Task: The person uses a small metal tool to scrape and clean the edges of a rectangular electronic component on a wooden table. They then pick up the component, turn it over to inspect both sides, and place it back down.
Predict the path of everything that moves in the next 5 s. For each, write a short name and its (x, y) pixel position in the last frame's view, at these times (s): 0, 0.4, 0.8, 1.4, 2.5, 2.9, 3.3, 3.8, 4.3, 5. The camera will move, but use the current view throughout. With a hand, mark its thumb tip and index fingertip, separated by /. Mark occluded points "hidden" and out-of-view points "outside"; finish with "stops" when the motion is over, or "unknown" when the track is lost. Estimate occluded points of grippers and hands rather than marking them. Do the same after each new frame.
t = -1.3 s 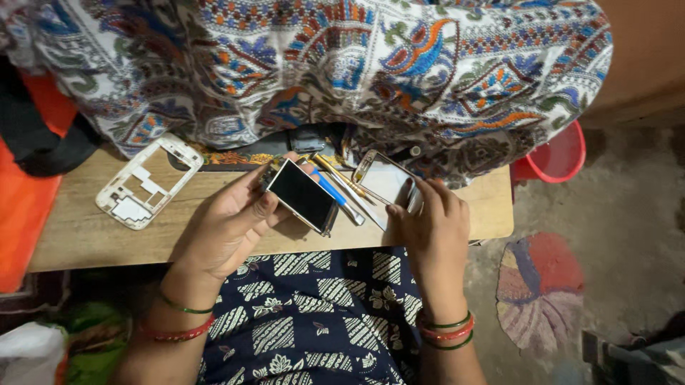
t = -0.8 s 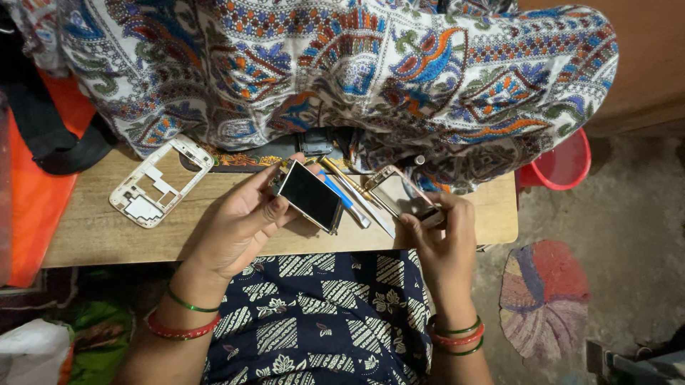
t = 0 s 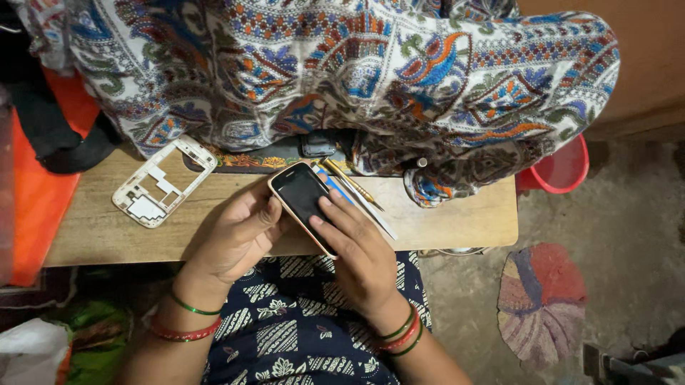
black phone screen with circuit board: (303, 205) (304, 206) (303, 206) (305, 213) (302, 204) (302, 203) (302, 203) (306, 199) (316, 199) (321, 203)
pink-rimmed phone front glass frame: (307, 210) (307, 209) (306, 209) (321, 202) (305, 203) (304, 204) (303, 204) (310, 198) (323, 195) (320, 200)
left hand: (276, 199)/(301, 171) (270, 204)/(296, 176) (269, 211)/(289, 178) (269, 208)/(295, 177) (271, 207)/(290, 172) (274, 208)/(287, 169) (273, 207)/(285, 168) (296, 200)/(297, 167) (295, 188)/(303, 176) (300, 191)/(306, 182)
right hand: (332, 236)/(315, 215) (315, 283)/(311, 223) (316, 265)/(311, 223) (350, 244)/(340, 208) (315, 256)/(315, 207) (308, 258)/(308, 210) (308, 258)/(308, 212) (332, 232)/(320, 202) (344, 214)/(340, 194) (353, 207)/(341, 191)

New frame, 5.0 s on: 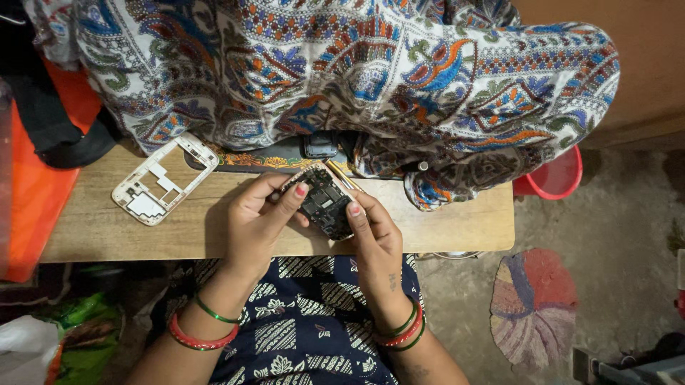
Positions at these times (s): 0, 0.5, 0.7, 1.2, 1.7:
black phone screen with circuit board: (322, 203) (320, 210) (319, 211) (320, 207) (335, 190)
left hand: (303, 190)/(309, 182) (310, 194)/(312, 183) (308, 197)/(311, 187) (302, 188)/(307, 178) (280, 192)/(295, 171)
right hand: (354, 207)/(342, 192) (347, 213)/(338, 200) (348, 214)/(337, 202) (337, 217)/(332, 198) (361, 197)/(337, 191)

